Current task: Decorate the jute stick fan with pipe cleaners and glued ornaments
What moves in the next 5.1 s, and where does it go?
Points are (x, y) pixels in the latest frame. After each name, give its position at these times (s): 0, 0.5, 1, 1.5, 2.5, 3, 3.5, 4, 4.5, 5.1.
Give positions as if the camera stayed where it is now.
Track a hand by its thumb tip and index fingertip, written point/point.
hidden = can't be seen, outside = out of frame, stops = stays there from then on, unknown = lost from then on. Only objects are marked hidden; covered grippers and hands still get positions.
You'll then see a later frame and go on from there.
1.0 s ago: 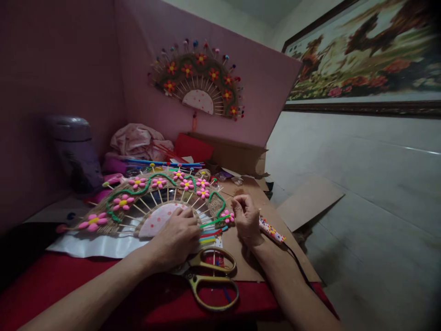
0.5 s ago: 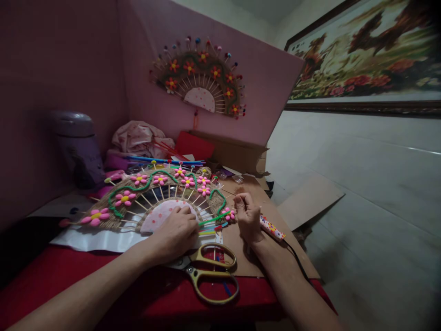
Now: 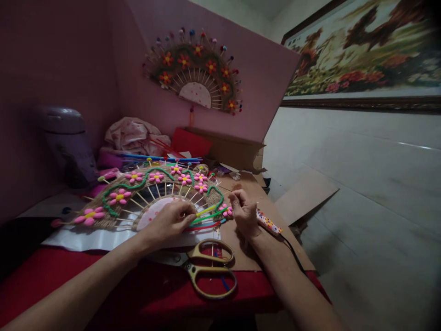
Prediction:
red pipe cleaner: (205, 229) (205, 229) (205, 229) (205, 229) hidden hidden hidden hidden (187, 233) (204, 205)
light blue pipe cleaner: (206, 219) (206, 219) (203, 220) (208, 204) (207, 201) (202, 196) (200, 188) (205, 193) (204, 194) (203, 199)
yellow pipe cleaner: (203, 212) (205, 213) (195, 202) (188, 236) (188, 236) (188, 236) (188, 236) (188, 236) (195, 229) (210, 226)
left hand: (195, 215)/(194, 220) (197, 214)/(196, 219) (190, 205)/(190, 209) (189, 210)/(193, 212) (185, 207)/(188, 209) (179, 200)/(180, 203) (178, 198)/(180, 198) (178, 203)/(183, 203) (178, 203)/(183, 202) (180, 206)/(185, 205)
right hand: (231, 196)/(230, 201) (210, 215)/(209, 210) (225, 200)/(226, 205) (236, 192)/(235, 199) (232, 195)/(232, 199) (225, 201)/(224, 201) (212, 229)/(213, 228) (213, 225)/(212, 223) (218, 217)/(213, 215) (237, 199)/(231, 199)

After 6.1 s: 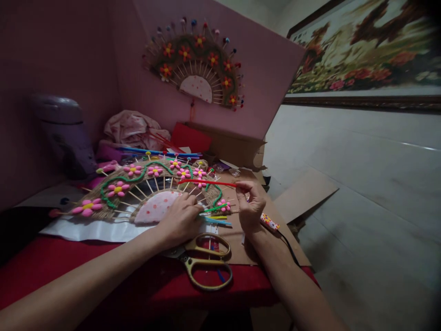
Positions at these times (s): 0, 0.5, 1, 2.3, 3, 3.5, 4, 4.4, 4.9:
red pipe cleaner: (206, 183) (208, 182) (214, 184) (217, 185) (205, 207) (207, 208) (203, 202) (204, 205) (204, 208)
light blue pipe cleaner: (215, 222) (207, 228) stops
green pipe cleaner: (211, 210) (191, 222) (191, 222) (191, 222) hidden hidden hidden hidden hidden
left hand: (199, 217)/(202, 215) (201, 215)/(200, 218) (188, 185)/(188, 191) (197, 198)/(193, 202) (207, 211)/(206, 214) (211, 212)/(206, 217) (206, 203)/(204, 208) (205, 208)/(204, 212) (204, 213)/(204, 218)
right hand: (239, 188)/(237, 186) (239, 188)/(235, 187) (243, 188)/(240, 187) (244, 189)/(242, 187) (212, 209)/(203, 208) (213, 207)/(206, 206) (208, 209)/(205, 208) (209, 208)/(205, 208) (209, 211)/(206, 211)

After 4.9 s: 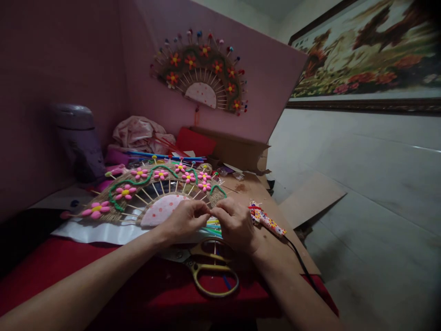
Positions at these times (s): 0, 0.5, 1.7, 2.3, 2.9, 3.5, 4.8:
red pipe cleaner: (210, 211) (211, 206) (211, 207) (210, 202) (208, 203) (212, 211) (213, 206)
left hand: (210, 217)/(210, 221) (211, 206)/(211, 210) (215, 210)/(212, 214) (214, 203)/(209, 208) (212, 202)/(207, 207) (213, 213)/(209, 221) (215, 206)/(211, 212)
right hand: (215, 214)/(212, 215) (216, 212)/(211, 209) (218, 209)/(212, 211) (216, 209)/(211, 208) (213, 213)/(209, 212) (222, 209)/(212, 213) (219, 211)/(214, 211)

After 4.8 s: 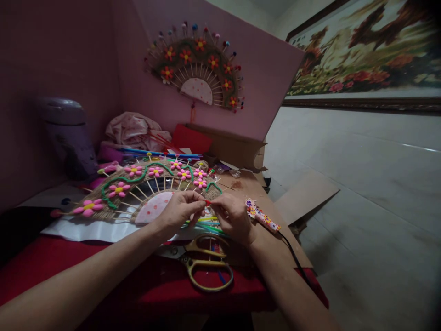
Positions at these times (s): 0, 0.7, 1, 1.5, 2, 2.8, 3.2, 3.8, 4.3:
left hand: (210, 203)/(205, 209) (208, 206)/(208, 209) (206, 208)/(207, 212) (206, 200)/(203, 206) (207, 200)/(205, 205) (208, 201)/(203, 206) (207, 214)/(205, 216) (210, 203)/(206, 205) (209, 206)/(208, 210)

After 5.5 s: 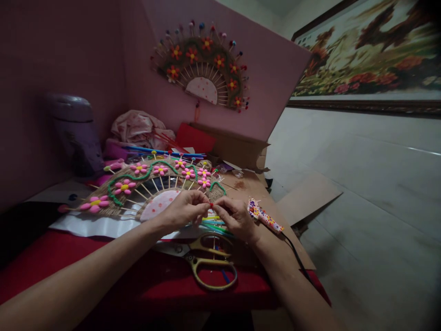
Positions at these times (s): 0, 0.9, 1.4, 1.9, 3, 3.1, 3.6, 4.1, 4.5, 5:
right hand: (215, 208)/(213, 212) (215, 206)/(212, 210) (214, 209)/(211, 212) (214, 211)/(216, 219) (212, 216)/(208, 220) (213, 216)/(209, 218) (214, 206)/(211, 208) stops

